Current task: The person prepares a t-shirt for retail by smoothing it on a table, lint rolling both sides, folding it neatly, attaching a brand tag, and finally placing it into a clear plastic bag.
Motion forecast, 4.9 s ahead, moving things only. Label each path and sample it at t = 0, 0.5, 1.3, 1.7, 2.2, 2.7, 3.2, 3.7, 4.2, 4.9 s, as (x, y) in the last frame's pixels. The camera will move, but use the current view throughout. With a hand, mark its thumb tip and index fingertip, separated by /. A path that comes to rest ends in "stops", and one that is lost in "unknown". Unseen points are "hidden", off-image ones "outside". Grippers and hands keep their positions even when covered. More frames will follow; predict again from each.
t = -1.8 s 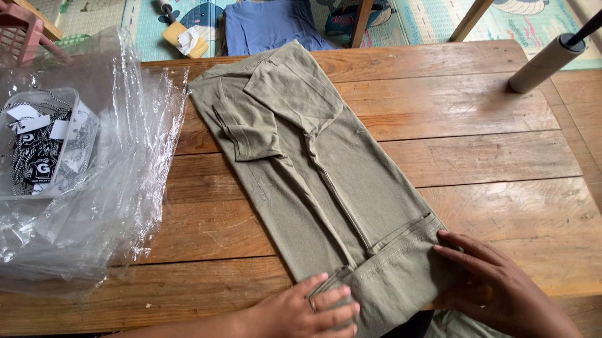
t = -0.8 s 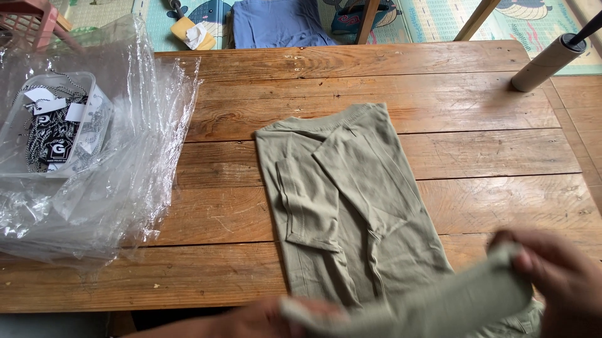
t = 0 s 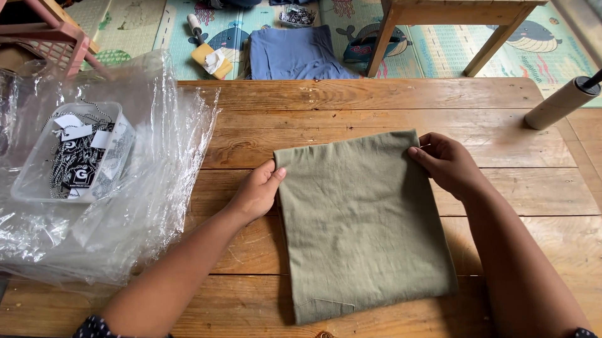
olive green t-shirt: (362, 225) (361, 227) (348, 211) (318, 196) stops
lint roller with black handle: (566, 101) (566, 101) (566, 101) (566, 101) (566, 101) (560, 107) (317, 169) (281, 148) (295, 212) (345, 217)
left hand: (280, 169)/(286, 174) (286, 182)/(271, 143) (318, 240)/(313, 164) (337, 259)/(326, 186) (308, 242)/(302, 175) (305, 248)/(300, 181) (311, 314)/(339, 262) (310, 311)/(341, 263) (310, 304)/(342, 264) (302, 267)/(266, 176)
right hand: (408, 152)/(409, 152) (400, 154)/(407, 150) (354, 186)/(362, 142) (314, 239)/(322, 188) (434, 141)/(454, 117) (589, 72)/(585, 58) (378, 179)/(359, 161) (322, 149)/(314, 150) (334, 189)/(324, 199) (385, 190)/(370, 197)

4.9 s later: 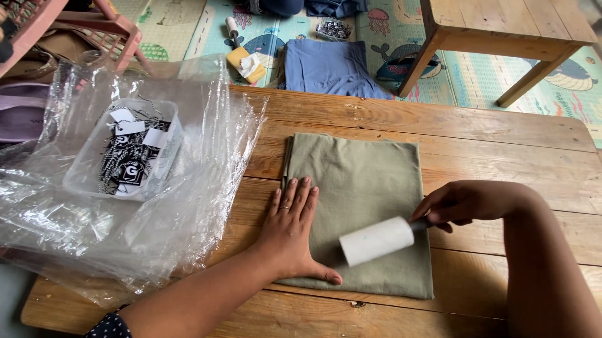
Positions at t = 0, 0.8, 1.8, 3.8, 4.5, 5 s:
olive green t-shirt: (356, 211) (356, 211) (356, 211) (356, 211) (359, 209) (452, 192)
lint roller with black handle: (388, 237) (386, 241) (401, 200) (567, 174) stops
left hand: (338, 282)/(314, 187) (341, 281)/(314, 187) (357, 278)/(341, 196) (358, 275)/(340, 198) (353, 248)/(334, 189) (331, 224)/(325, 174)
right hand: (434, 214)/(416, 219) (430, 216)/(413, 220) (443, 189)/(431, 193) (578, 140)/outside (414, 197)/(401, 178) (415, 130)/(411, 81)

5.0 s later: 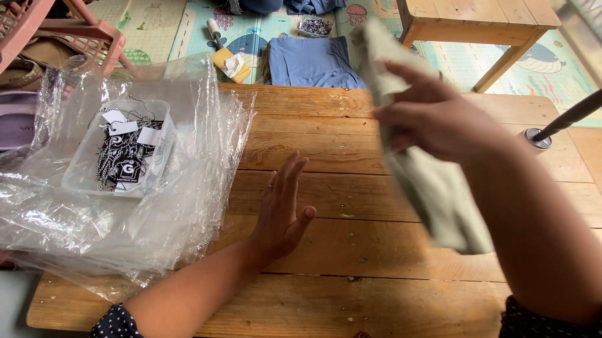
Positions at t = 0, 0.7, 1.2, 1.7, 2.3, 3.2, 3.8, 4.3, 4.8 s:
olive green t-shirt: (419, 164) (367, 193) (364, 194) (361, 193) stops
lint roller with black handle: (536, 139) (536, 139) (536, 139) (536, 139) (536, 139) (517, 148) (421, 186) (341, 217) (339, 75)
left hand: (313, 207)/(305, 161) (331, 262)/(341, 232) (333, 130)/(324, 115) (329, 134)/(322, 126) (327, 119)/(320, 108) (350, 292)/(362, 229) (337, 316)/(373, 271) (343, 297)/(373, 286) (347, 304)/(374, 290)
right hand: (384, 112)/(378, 67) (401, 161)/(397, 124) (368, 232)/(377, 156) (366, 229)/(377, 155) (365, 229)/(375, 154) (571, 77)/(562, 108) (549, 101)/(537, 108) (375, 209)/(369, 210) (368, 109)/(365, 103)

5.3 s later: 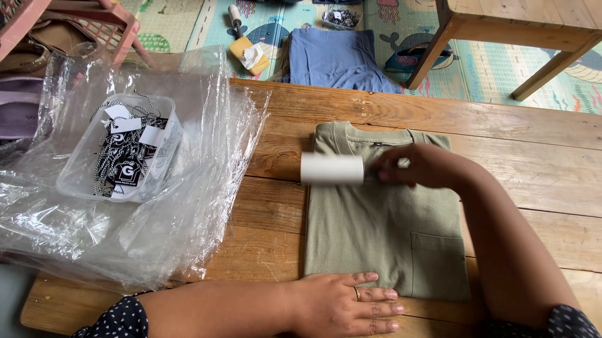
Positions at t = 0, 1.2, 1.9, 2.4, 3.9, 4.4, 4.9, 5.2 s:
lint roller with black handle: (344, 170) (410, 190) (455, 218) (461, 134) outside stops
left hand: (364, 334)/(393, 322) (358, 279)/(340, 200) (360, 281)/(368, 228) (359, 281)/(374, 237) (360, 280)/(372, 236) outside/(346, 307) outside (103, 99)/(79, 42)
right hand: (388, 178)/(374, 170) (462, 196)/(435, 189) (497, 217)/(478, 216) (480, 156)/(474, 147) unknown

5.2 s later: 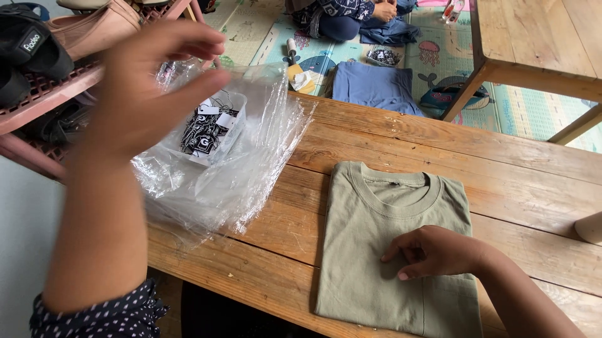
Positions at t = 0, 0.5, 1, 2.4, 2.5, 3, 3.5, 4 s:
black brand tag with string: hidden (225, 115) (196, 79) (423, 242) (422, 241) (416, 251) (415, 229) (414, 229)
left hand: (229, 84)/(226, 48) (215, 118)/(225, 112) (196, 85)/(207, 65) (410, 279)/(423, 250) (407, 280)/(422, 251) (396, 283)/(413, 253) (402, 285)/(408, 230) (396, 193)/(399, 187)
right hand: (404, 280)/(388, 266) (401, 270)/(388, 263) (402, 269)/(389, 264) (480, 288)/(456, 275) (465, 277)/(437, 256) (379, 220)/(381, 214) (416, 195)/(414, 183) (406, 196)/(406, 176)

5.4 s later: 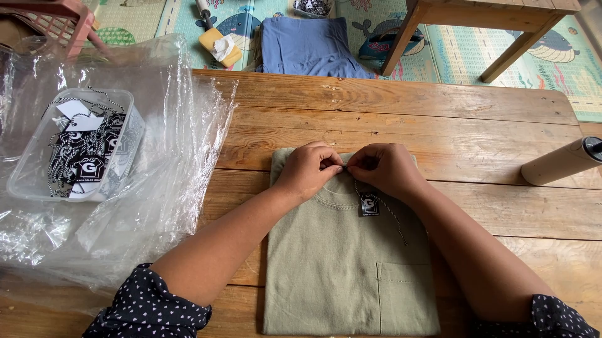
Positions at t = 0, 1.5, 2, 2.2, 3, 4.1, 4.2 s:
black brand tag with string: (369, 204) (368, 202) (362, 194) (361, 191) (354, 180) stops
left hand: (337, 171)/(339, 168) (337, 172)/(339, 164) (323, 154)/(323, 151) (318, 141)/(318, 139) (344, 145)/(345, 141) (349, 153)/(350, 153) (349, 153)/(350, 153)
right hand: (354, 175)/(353, 167) (352, 173)/(350, 164) (352, 175)/(351, 166) (358, 170)/(354, 163) (363, 175)/(361, 168) (355, 162)/(358, 155) (355, 161)/(357, 154)

